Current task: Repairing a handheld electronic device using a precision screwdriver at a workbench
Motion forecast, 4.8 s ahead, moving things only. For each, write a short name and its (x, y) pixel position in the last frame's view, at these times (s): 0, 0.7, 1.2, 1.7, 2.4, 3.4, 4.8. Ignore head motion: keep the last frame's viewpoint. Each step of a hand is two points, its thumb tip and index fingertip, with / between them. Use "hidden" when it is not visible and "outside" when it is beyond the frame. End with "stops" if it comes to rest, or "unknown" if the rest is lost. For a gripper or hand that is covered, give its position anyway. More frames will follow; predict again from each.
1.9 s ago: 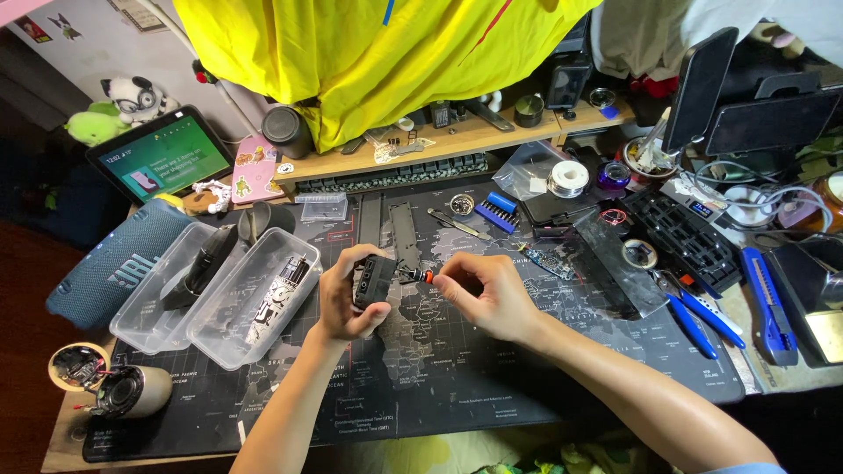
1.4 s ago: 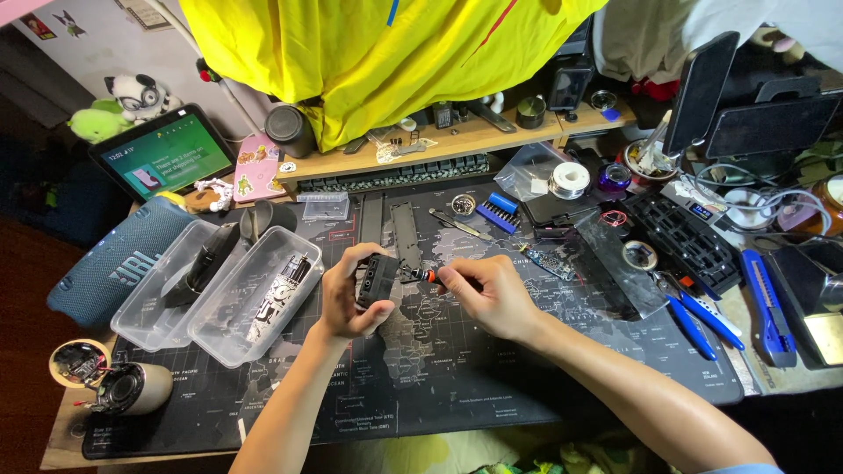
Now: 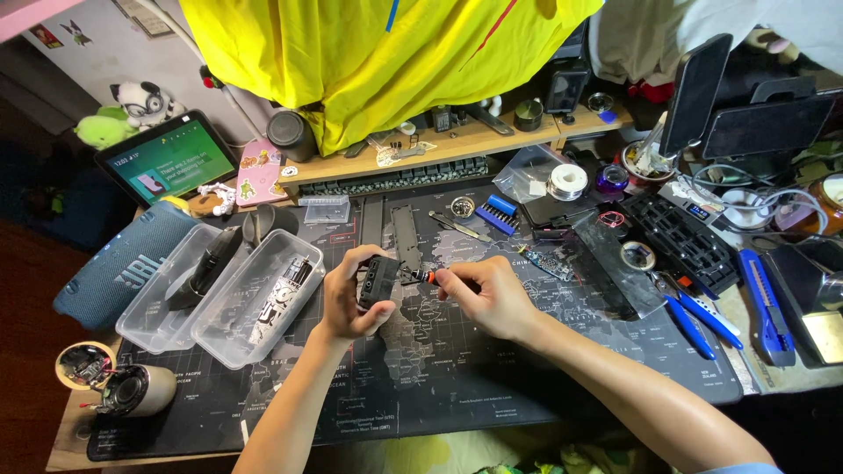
black rectangular speaker device: (377, 282) (377, 276) (357, 282) (362, 288) (343, 270) (345, 269) (383, 279)
orange and black precision screwdriver: (443, 279) (437, 280) (435, 255) (445, 245) (444, 240) hidden (455, 233)
left hand: (395, 309)/(384, 259) (397, 299)/(386, 254) (361, 273)/(369, 241) (340, 241)/(371, 235) (283, 225)/(318, 230) (290, 224)/(318, 231) (360, 239)/(401, 231)
right hand: (440, 275)/(444, 301) (425, 283)/(431, 288) (436, 268)/(433, 246) (450, 254)/(436, 241) (436, 247)/(428, 227) (393, 211)/(392, 204) (456, 238)/(456, 226)

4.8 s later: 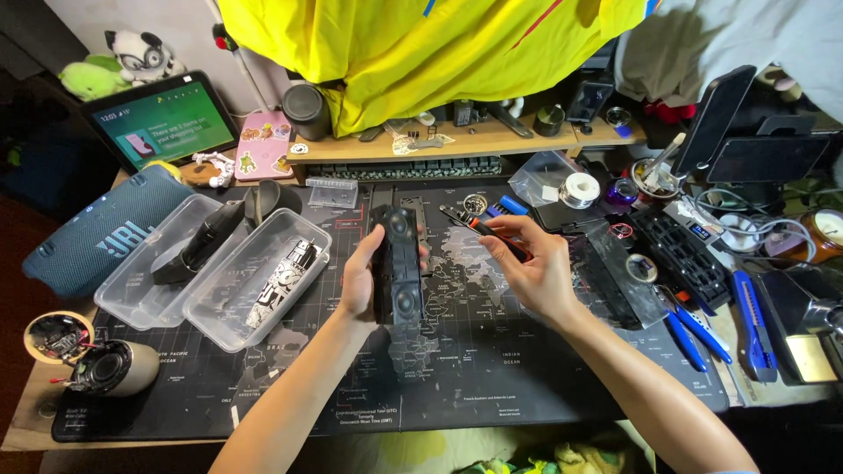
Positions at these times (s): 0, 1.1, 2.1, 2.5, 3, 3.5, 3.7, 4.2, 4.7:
black rectangular speaker device: (398, 270) (414, 279) (403, 252) (404, 251) (403, 254) (404, 255) (405, 257) (402, 277) (407, 255)
orange and black precision screwdriver: (483, 230) (464, 262) (455, 270) stops
left hand: (379, 227)/(419, 223) (406, 249)/(442, 255) (407, 274)/(402, 199) (407, 273)/(403, 201) (406, 273)/(404, 203) (407, 267)/(406, 196) (408, 269)/(408, 209) (415, 256)/(425, 241) (407, 260)/(402, 201)
right hand: (483, 235)/(484, 223) (465, 262)/(458, 256) (463, 271)/(452, 281) (462, 273)/(451, 270) (459, 274)/(453, 268) (464, 277)/(456, 270) (462, 275)/(454, 269) (466, 273)/(459, 268) (465, 265)/(454, 292)

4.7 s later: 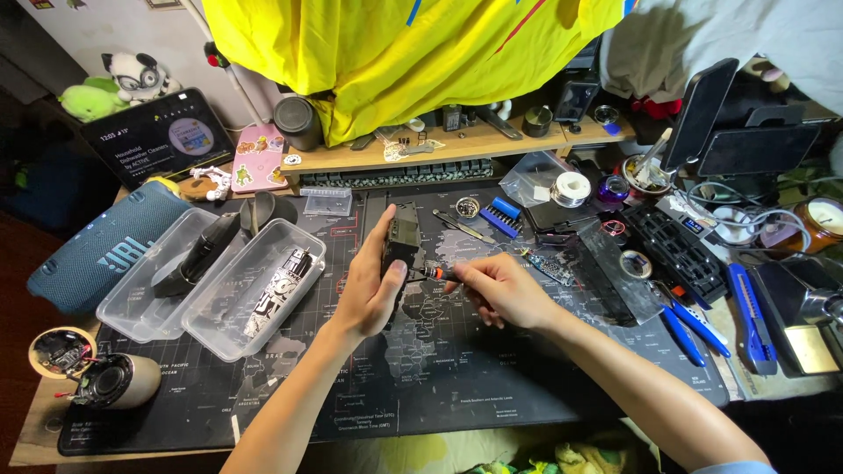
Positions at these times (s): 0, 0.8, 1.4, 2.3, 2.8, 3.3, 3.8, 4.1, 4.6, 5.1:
black rectangular speaker device: (399, 259) (400, 275) (411, 289) (389, 273) (387, 265) (389, 263) (397, 255) (396, 259) (392, 262) (391, 266)
left hand: (399, 264)/(392, 206) (401, 249)/(407, 218) (408, 249)/(433, 281) (388, 240)/(389, 219) (392, 242)/(390, 212) (386, 243)/(382, 214) (414, 260)/(384, 200) (401, 251)/(384, 202) (397, 247)/(381, 203) (392, 247)/(380, 210)
right hand: (458, 267)/(449, 295) (457, 274)/(454, 275) (470, 283)/(472, 269) (459, 259)/(455, 282) (454, 263)/(451, 278) (456, 272)/(453, 269) stops

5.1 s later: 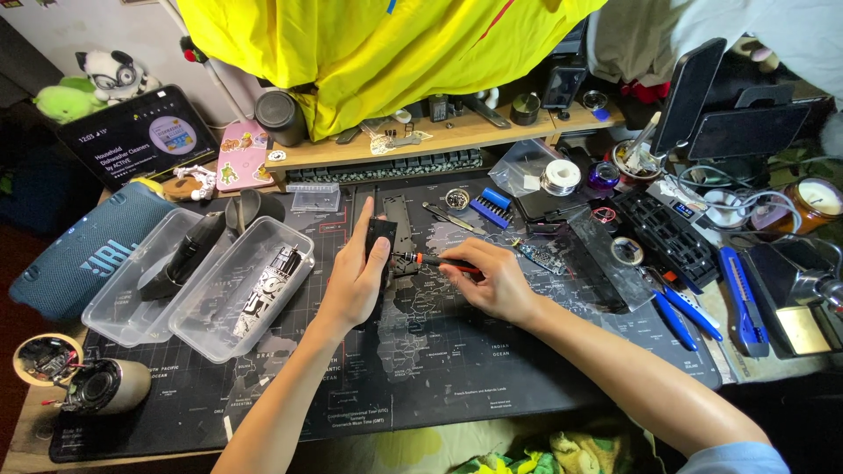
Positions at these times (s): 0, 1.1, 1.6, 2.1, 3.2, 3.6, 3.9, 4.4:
left hand: (379, 241)/(367, 204) (392, 245)/(382, 207) stops

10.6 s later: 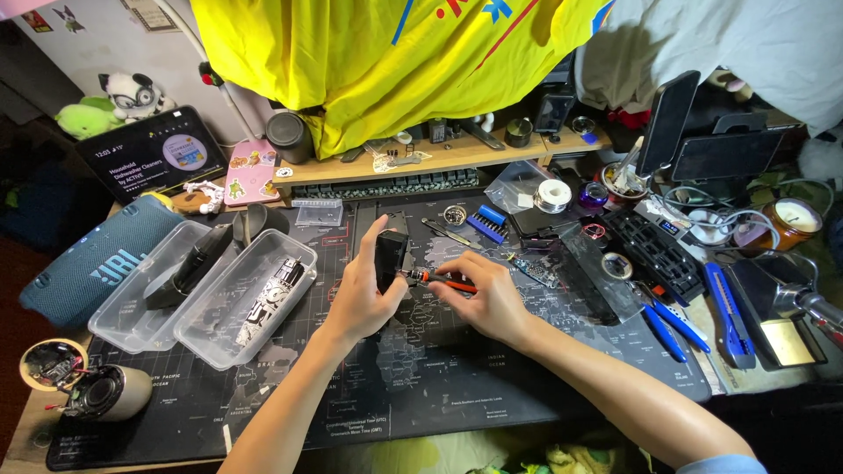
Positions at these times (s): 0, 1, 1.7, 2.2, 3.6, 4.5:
right hand: (431, 283)/(438, 273) (441, 278)/(445, 290) (432, 285)/(438, 272) (434, 280)/(436, 272) (440, 277)/(441, 285) (435, 281)/(436, 282)

